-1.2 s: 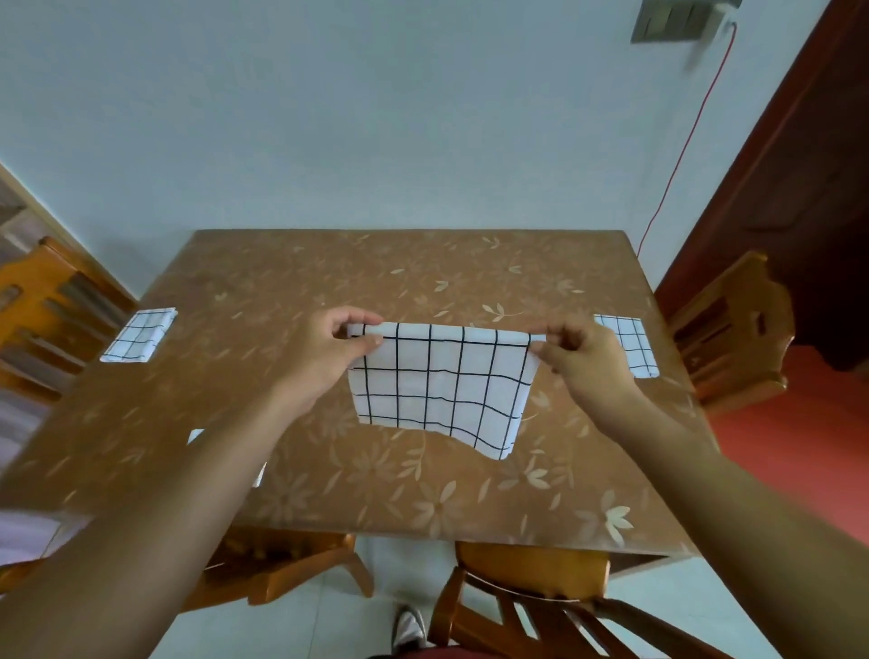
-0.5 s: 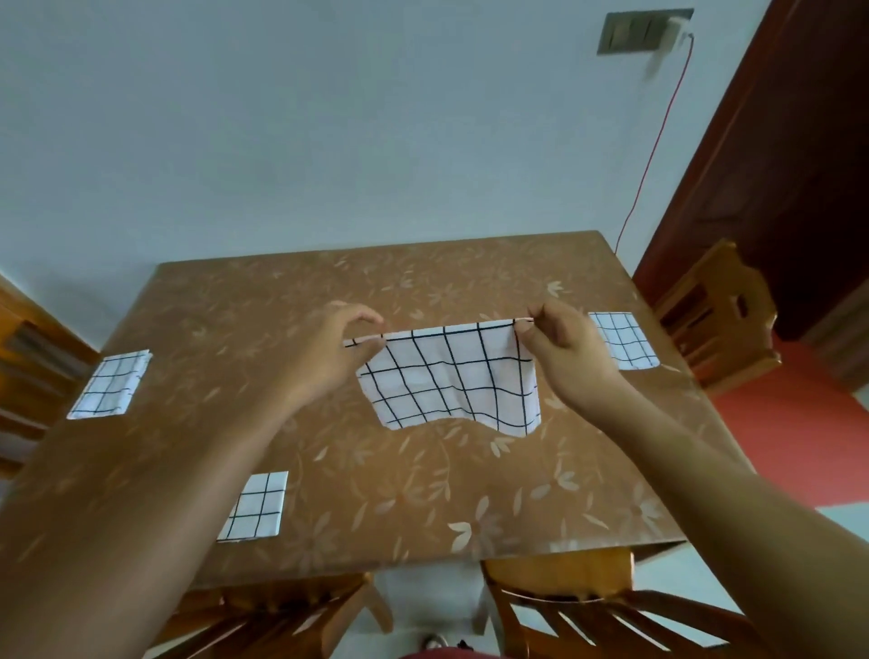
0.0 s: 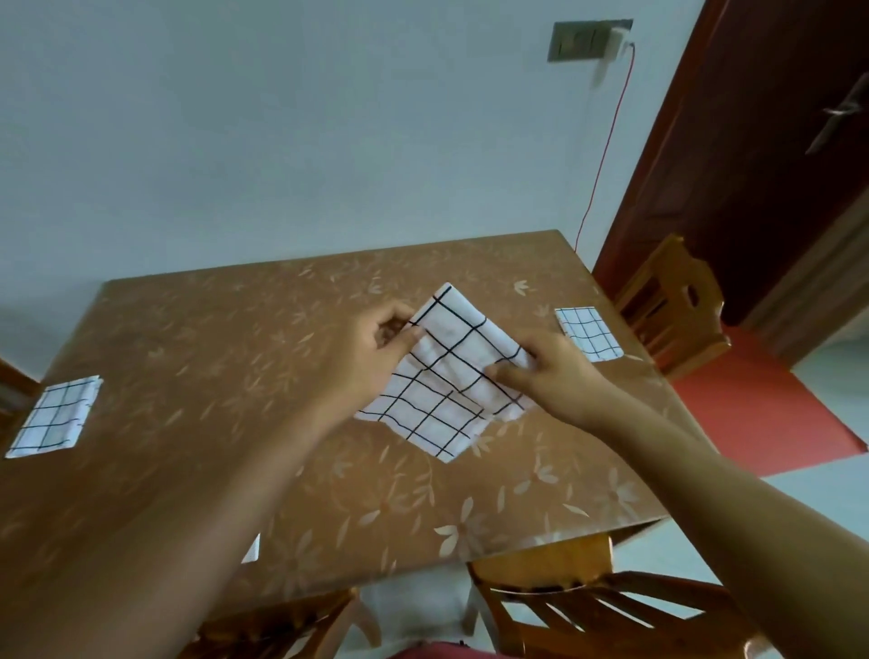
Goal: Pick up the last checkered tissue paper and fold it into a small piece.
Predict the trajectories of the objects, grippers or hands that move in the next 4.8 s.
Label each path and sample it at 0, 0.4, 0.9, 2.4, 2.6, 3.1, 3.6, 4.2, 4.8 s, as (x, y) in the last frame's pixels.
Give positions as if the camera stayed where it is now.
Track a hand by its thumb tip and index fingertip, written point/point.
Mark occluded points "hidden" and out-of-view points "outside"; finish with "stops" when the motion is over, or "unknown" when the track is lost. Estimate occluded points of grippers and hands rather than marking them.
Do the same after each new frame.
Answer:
white checkered cloth napkin: (444, 372) (442, 373) (439, 382) (448, 402) (469, 391) (427, 389) (405, 401) (393, 442) (400, 394)
left hand: (420, 329)/(426, 331) (399, 342)/(405, 328) (405, 331)/(406, 325) (430, 355)/(422, 362) (398, 367)/(375, 394) (364, 395)/(368, 386) (336, 381)/(345, 373) (359, 366)/(376, 366) (361, 371)/(373, 369)
right hand: (488, 367)/(502, 371) (490, 346)/(501, 355) (486, 325)/(501, 345) (496, 335)/(495, 357) (517, 334)/(514, 352) (498, 349)/(480, 352) (489, 393)/(474, 394) (426, 417)/(412, 423) (435, 380)/(421, 381)

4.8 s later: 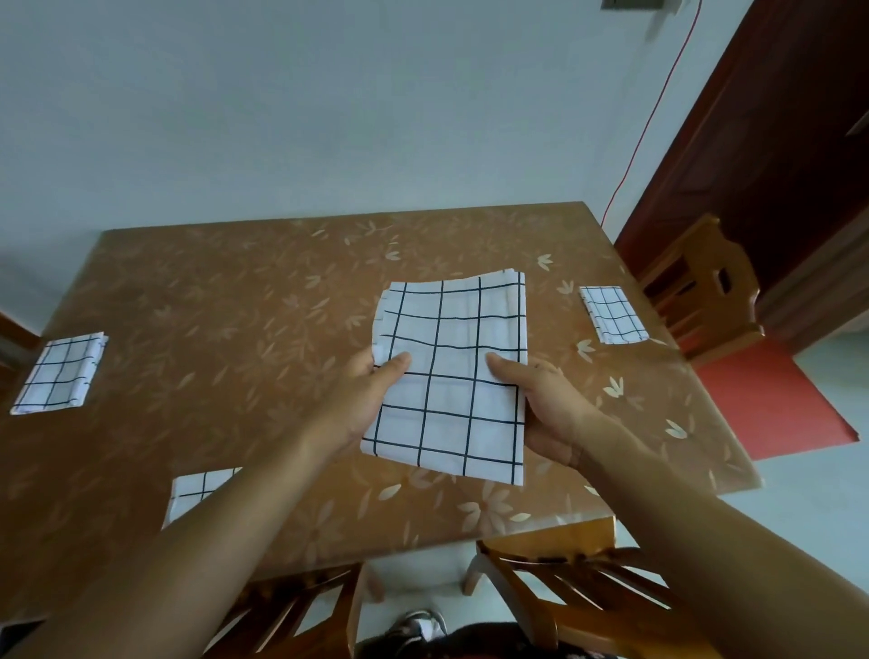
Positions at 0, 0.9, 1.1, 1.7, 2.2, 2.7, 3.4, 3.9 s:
white checkered cloth napkin: (448, 376) (473, 405) (480, 392) (477, 380) (514, 440) (533, 455) stops
left hand: (408, 350)/(420, 348) (417, 349)/(440, 362) (428, 367)/(433, 348) (431, 379)/(437, 341) (469, 456)/(470, 419) (497, 481)/(485, 441) (530, 467)/(510, 436) (531, 479)/(508, 439)
right hand: (487, 363)/(468, 363) (552, 370)/(548, 381) (544, 378)/(543, 366) (547, 401)/(531, 380) (568, 451)/(553, 428) (582, 467)/(560, 434) (548, 462)/(534, 435) (549, 475)/(535, 436)

